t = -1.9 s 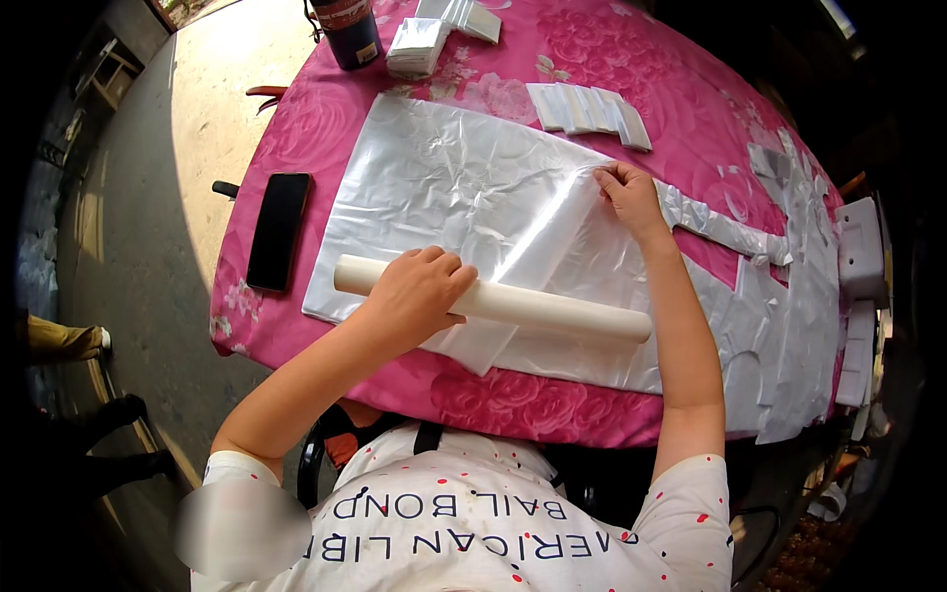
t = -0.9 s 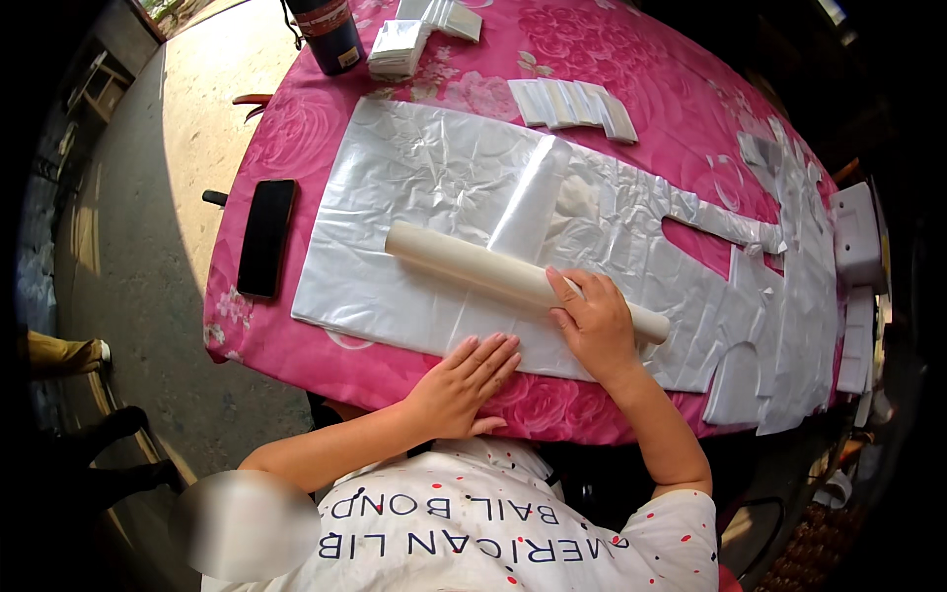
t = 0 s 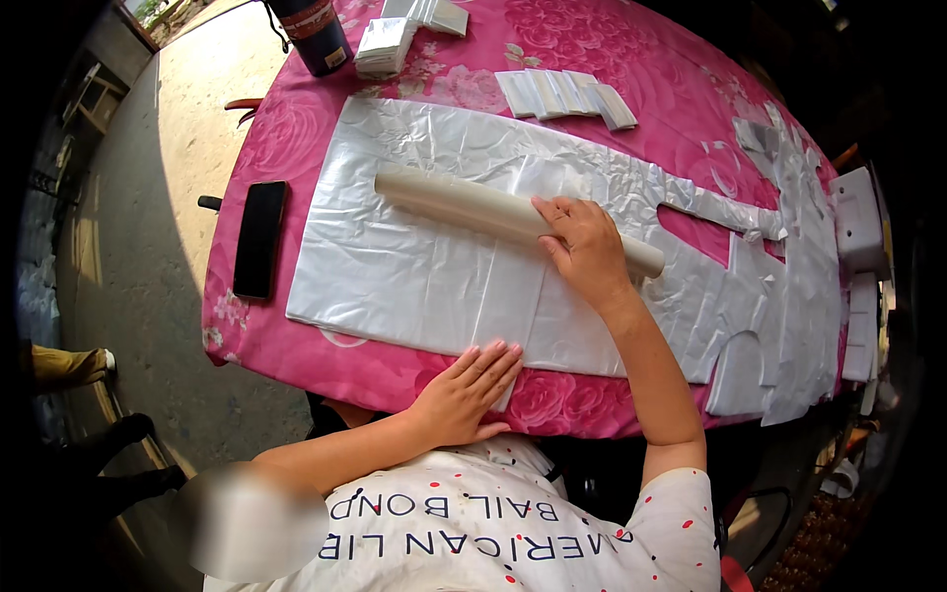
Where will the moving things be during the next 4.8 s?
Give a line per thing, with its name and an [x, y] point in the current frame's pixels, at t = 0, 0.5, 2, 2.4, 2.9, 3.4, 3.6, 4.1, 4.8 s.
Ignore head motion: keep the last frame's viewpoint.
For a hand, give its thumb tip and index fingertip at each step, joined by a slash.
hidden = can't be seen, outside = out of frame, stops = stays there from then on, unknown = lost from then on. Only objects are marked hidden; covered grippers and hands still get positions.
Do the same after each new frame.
white plastic tube: [521, 219] [536, 178] stops
translucent plastic bag: [518, 281] [508, 291] [528, 254] [530, 274] [514, 292] [513, 282] [515, 283] [493, 246] [415, 369]
left hand: [508, 427]/[515, 362] [475, 414]/[491, 399] [510, 318]/[519, 262] [502, 309]/[526, 285] [488, 329]/[499, 283] [534, 329]/[519, 251] [539, 343]/[512, 256] [421, 414]/[439, 411] [390, 393]/[393, 368]
right hand: [545, 241]/[536, 202] [533, 344]/[497, 320] [539, 294]/[533, 252] [555, 288]/[536, 268] [536, 321]/[533, 313] [531, 291]/[537, 304] [532, 302]/[541, 306] [458, 295]/[469, 237] [429, 367]/[422, 357]

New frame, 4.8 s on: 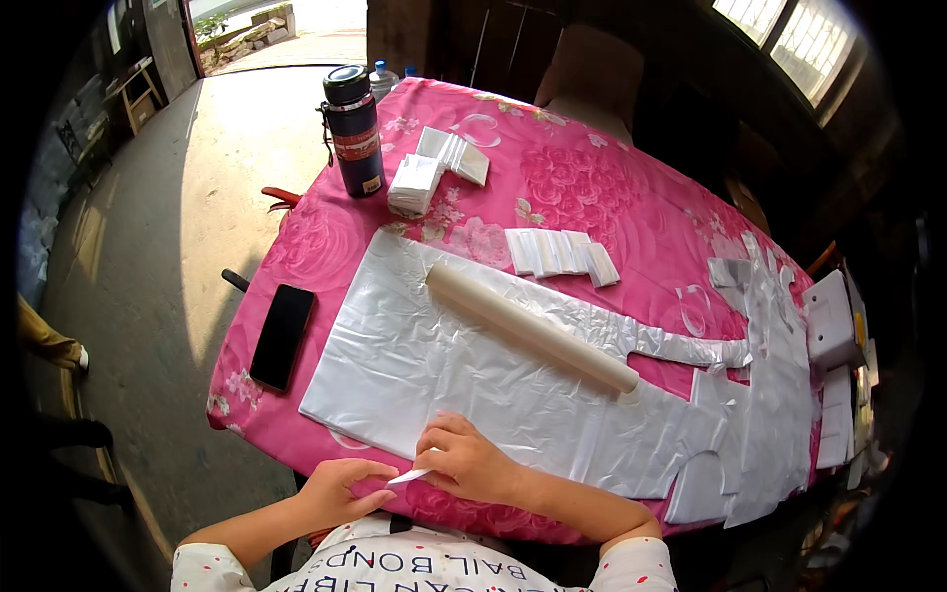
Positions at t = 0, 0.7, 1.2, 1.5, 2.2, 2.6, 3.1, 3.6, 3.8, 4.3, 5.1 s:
translucent plastic bag: [411, 475] [592, 264] hidden hidden hidden hidden hidden hidden hidden hidden hidden
bunch of folded plastic bags: [561, 253] [554, 259] [556, 235] [526, 357] [499, 399] [498, 360] [457, 181] [440, 192] stops
left hand: [387, 491]/[391, 472] [525, 227]/[520, 235] [548, 237]/[549, 238] [537, 376]/[521, 308] [498, 423]/[497, 364] [480, 381]/[487, 344] [459, 191]/[440, 184] [424, 192]/[395, 168] [433, 203]/[411, 180] [411, 203]/[395, 175] [470, 450]/[486, 404]
right hand: [424, 476]/[420, 467] [590, 255]/[607, 265] [547, 250]/[567, 229] [507, 378]/[548, 311] [493, 414]/[513, 376] [483, 382]/[481, 362] [445, 242]/[499, 184] [434, 227]/[478, 186] [438, 224]/[480, 185] [441, 231]/[489, 187] unknown

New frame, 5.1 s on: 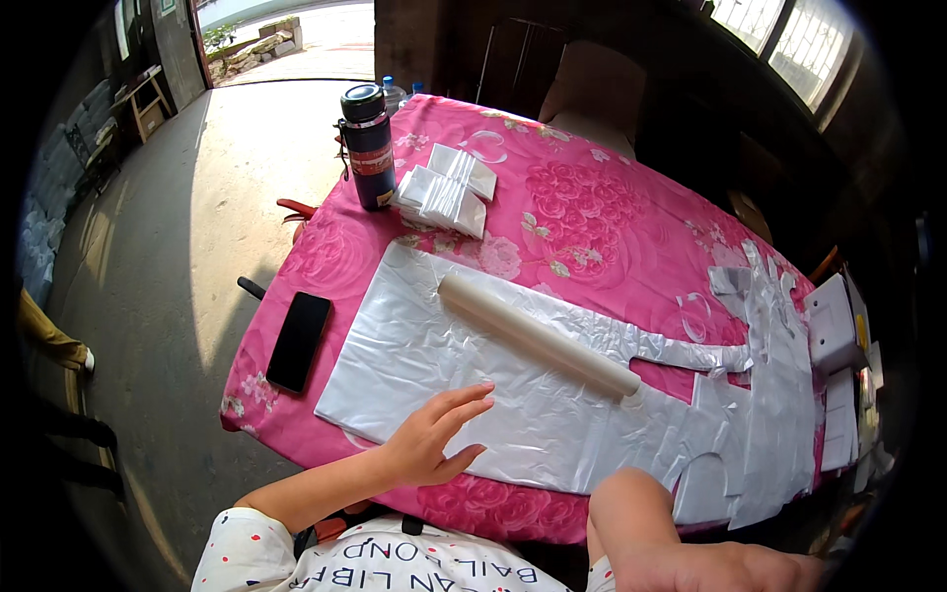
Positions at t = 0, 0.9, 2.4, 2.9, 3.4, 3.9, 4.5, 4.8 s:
white plastic tube: [539, 339] [547, 387] [595, 408] [587, 432] [598, 439] stops
translucent plastic bag: [503, 377] [503, 377] [568, 448] [512, 379] [538, 390] [554, 377] [569, 345] [538, 363]
left hand: [478, 445]/[494, 400] [501, 473]/[507, 429] [573, 448]/[566, 449] [384, 363]/[386, 354] [578, 436]/[595, 400] [568, 440]/[579, 403] stops

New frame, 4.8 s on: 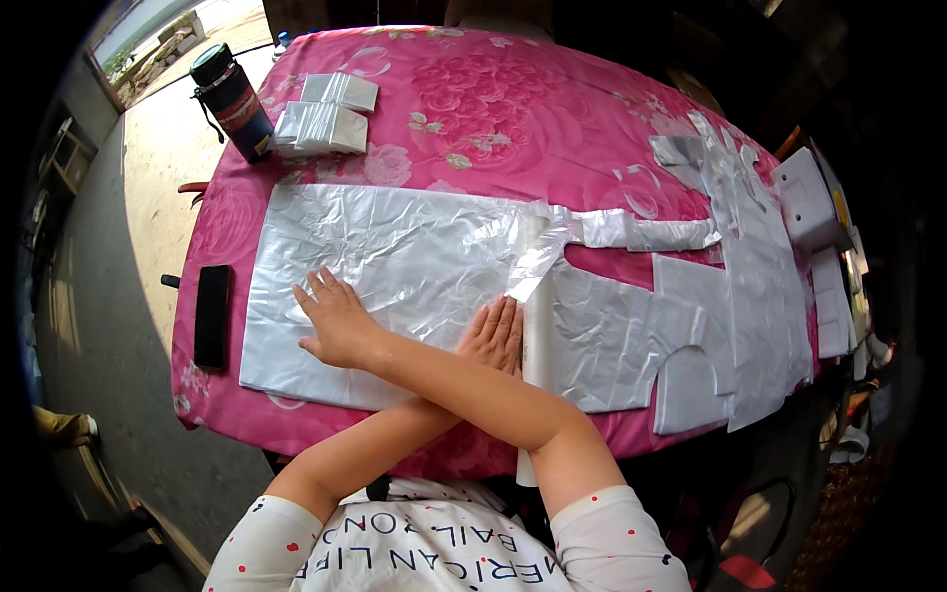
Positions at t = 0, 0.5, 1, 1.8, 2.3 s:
white plastic tube: [537, 343] [537, 343] [537, 343] [358, 341] [272, 330]
translucent plastic bag: [459, 274] [467, 271] [461, 269] [355, 295] [280, 275]
left hand: [514, 353]/[519, 310] [505, 233]/[505, 220] [509, 224]/[516, 233] [310, 317]/[317, 294] [314, 427]/[257, 383]
right hand: [309, 330]/[306, 287] [574, 263]/[569, 227] [659, 267]/[690, 250] [387, 381]/[364, 352] [258, 324]/[250, 288]

